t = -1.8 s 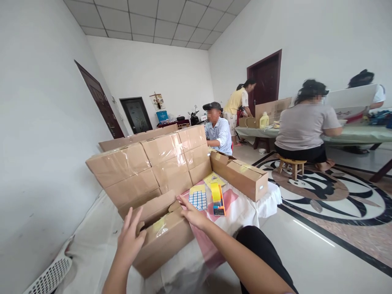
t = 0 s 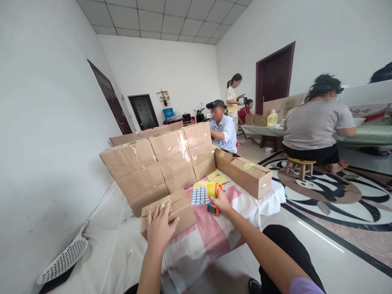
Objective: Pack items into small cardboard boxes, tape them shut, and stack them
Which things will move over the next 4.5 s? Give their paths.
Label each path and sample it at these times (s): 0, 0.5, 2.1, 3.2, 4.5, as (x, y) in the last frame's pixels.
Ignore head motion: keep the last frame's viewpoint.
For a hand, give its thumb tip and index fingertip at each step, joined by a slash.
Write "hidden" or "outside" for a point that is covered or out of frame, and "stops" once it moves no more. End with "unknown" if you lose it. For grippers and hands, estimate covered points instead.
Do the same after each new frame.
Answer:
small cardboard box with yellow tape patch: (168, 216) (168, 216) (168, 218) (171, 214) (202, 208)
tape dispenser with yellow tape: (214, 198) (216, 203) (241, 191) (219, 198) (219, 198)
left hand: (174, 218)/(170, 202) (177, 214)/(172, 200) (205, 211)/(207, 213) (162, 203)/(165, 190) (165, 209)/(166, 203)
right hand: (210, 196)/(215, 193) (212, 196)/(212, 191) (250, 174)/(242, 181) (185, 180)/(188, 183) (218, 225)/(224, 186)

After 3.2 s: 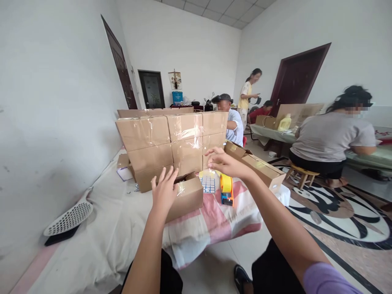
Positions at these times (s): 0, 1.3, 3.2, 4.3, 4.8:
small cardboard box with yellow tape patch: (183, 196) (217, 196) (172, 198) (273, 193) (307, 208)
left hand: (175, 184)/(178, 172) (181, 190)/(181, 184) (158, 189)/(154, 193) (163, 182)/(170, 191) (170, 187)/(175, 195)
right hand: (208, 165)/(209, 169) (232, 216)/(242, 180) unknown

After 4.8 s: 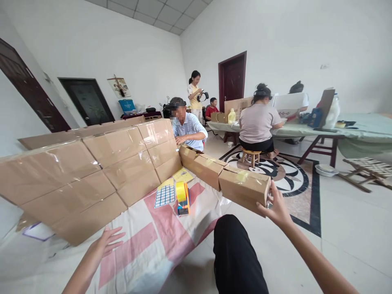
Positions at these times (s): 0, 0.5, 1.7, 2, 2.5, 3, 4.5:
small cardboard box with yellow tape patch: (245, 188) (248, 189) (212, 169) stops
left hand: (108, 225)/(121, 229) (112, 225)/(124, 230) (133, 244)/(137, 240) (117, 255)/(127, 251) (100, 268)/(111, 259) (112, 263)/(121, 254) (112, 261)/(125, 250)
right hand: (257, 204)/(274, 181) (256, 205)/(273, 183) (210, 187)/(214, 184) (206, 195)/(207, 198) (199, 193)/(202, 197) (168, 189)/(176, 191) (161, 213)/(163, 212)

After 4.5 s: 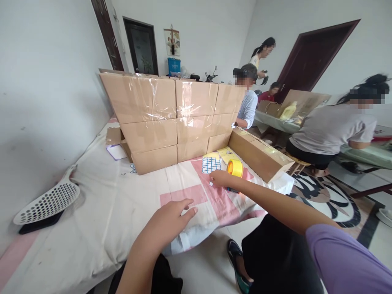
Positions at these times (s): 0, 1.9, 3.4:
small cardboard box with worn taped flaps: (115, 136) (96, 140) hidden
purple tissue pack: (116, 152) hidden (131, 159)
left hand: (196, 207)/(195, 201) (87, 144)/(69, 142) (145, 176)/(135, 156)
right hand: (213, 182)/(213, 182) (182, 210)/(183, 212) unknown

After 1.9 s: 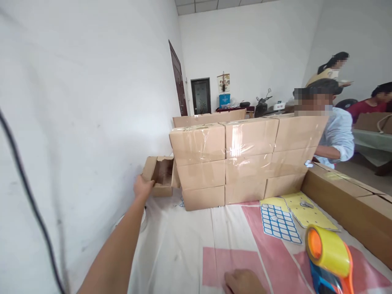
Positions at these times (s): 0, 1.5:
left hand: (155, 179)/(147, 176) (188, 233)/(181, 212)

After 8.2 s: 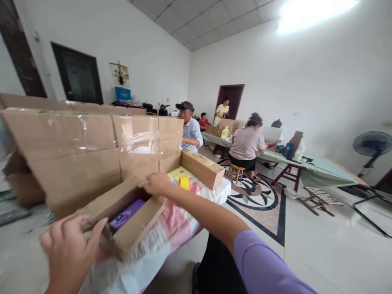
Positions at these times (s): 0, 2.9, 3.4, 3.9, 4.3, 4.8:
tape dispenser with yellow tape: (184, 184) (184, 184) (184, 184) (183, 188) (183, 191) (185, 194)
small cardboard box with worn taped flaps: (122, 219) hidden hidden (143, 201) (141, 206) (141, 206)

